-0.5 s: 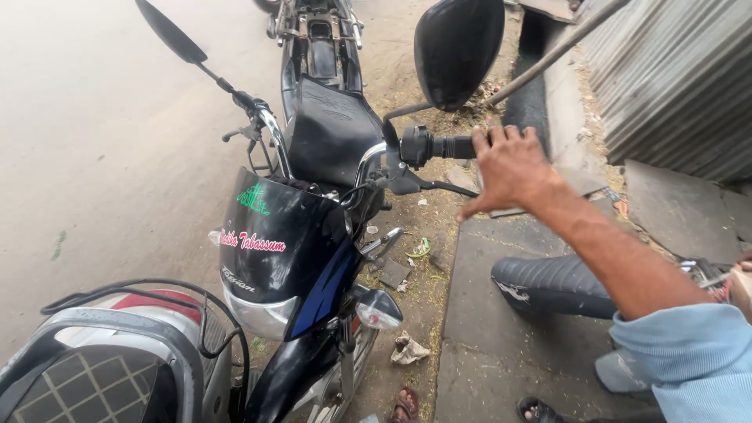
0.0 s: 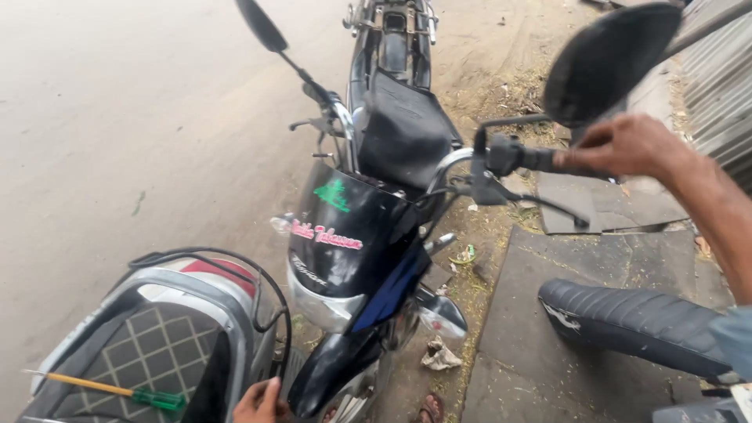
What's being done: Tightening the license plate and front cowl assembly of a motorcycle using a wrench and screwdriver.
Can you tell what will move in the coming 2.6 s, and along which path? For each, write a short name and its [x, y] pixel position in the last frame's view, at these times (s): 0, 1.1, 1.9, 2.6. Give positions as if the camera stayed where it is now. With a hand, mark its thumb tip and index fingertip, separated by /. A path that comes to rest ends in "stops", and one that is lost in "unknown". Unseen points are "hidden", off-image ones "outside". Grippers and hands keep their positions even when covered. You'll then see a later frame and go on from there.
motorcycle handlebar and black front cowl assembly: [350, 217] [426, 202] [423, 199] [436, 209]
left hand: [278, 385]/[278, 388] [285, 350]/[279, 344] [277, 131]/[285, 76] [268, 140]/[269, 106]
right hand: [558, 185]/[582, 163] [436, 250]/[472, 215] [408, 288]/[482, 237] [446, 293]/[495, 257]

